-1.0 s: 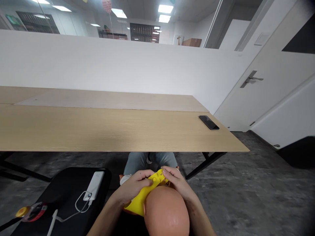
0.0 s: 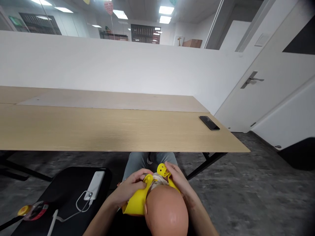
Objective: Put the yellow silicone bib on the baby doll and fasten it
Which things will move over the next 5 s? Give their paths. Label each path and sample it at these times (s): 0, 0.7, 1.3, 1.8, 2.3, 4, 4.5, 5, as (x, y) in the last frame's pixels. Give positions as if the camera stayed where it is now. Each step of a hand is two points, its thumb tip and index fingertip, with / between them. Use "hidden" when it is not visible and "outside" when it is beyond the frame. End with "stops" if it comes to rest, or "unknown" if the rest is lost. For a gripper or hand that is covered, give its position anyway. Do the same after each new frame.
baby doll: (162, 198) (161, 197) (161, 194) (158, 185) (163, 181) (158, 113) stops
yellow silicone bib with orange pocket: (137, 201) (137, 211) (139, 202) (138, 195) (137, 195) (160, 129) stops
left hand: (148, 187)/(154, 176) (140, 214)/(153, 177) (148, 188)/(153, 171) (143, 179)/(146, 167) (146, 167)/(149, 154) unknown
right hand: (165, 162)/(163, 169) (177, 187)/(170, 181) (169, 197)/(166, 170) (169, 181)/(167, 171) (174, 168)/(170, 162) (164, 115)/(162, 117) (164, 115)/(164, 117) (170, 109)/(170, 109)

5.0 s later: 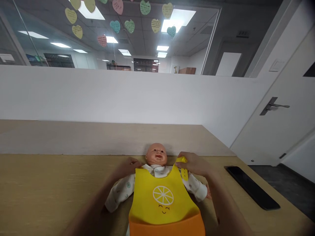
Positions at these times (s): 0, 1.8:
right hand: (177, 163)/(178, 160) (170, 165)/(175, 167)

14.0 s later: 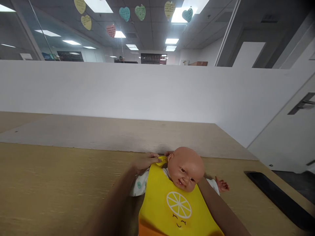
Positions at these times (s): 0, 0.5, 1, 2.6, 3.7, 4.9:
baby doll: hidden hidden (169, 181) (168, 181) (170, 207) hidden
yellow silicone bib with orange pocket: (176, 211) (174, 211) (173, 211) (173, 211) outside hidden
left hand: (163, 162)/(162, 162) (158, 160)/(157, 164) (159, 160)/(160, 163) (154, 150)/(151, 163) (165, 207)/(160, 182) unknown

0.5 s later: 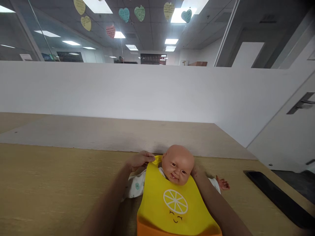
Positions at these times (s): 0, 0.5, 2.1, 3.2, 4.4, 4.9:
baby doll: hidden (170, 180) (168, 181) (171, 206) hidden hidden
yellow silicone bib with orange pocket: (175, 210) (174, 210) (173, 210) outside hidden hidden
left hand: (159, 160)/(158, 164) (159, 160)/(160, 162) (155, 149)/(151, 162) (165, 205)/(161, 181) unknown

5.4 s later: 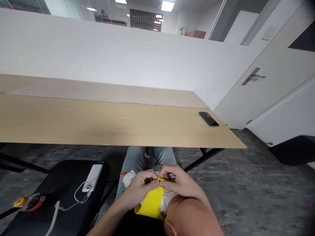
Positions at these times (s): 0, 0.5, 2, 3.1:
baby doll: (176, 206) (175, 207) (174, 206) (171, 200)
yellow silicone bib with orange pocket: (151, 201) (152, 200) (151, 199) (144, 198)
left hand: (163, 181)/(159, 188) (161, 181)/(161, 187) (158, 183)/(162, 180) (154, 185)/(157, 185)
right hand: (160, 186)/(164, 183) (162, 175)/(164, 179) (167, 165)/(167, 170) (176, 165)/(178, 168)

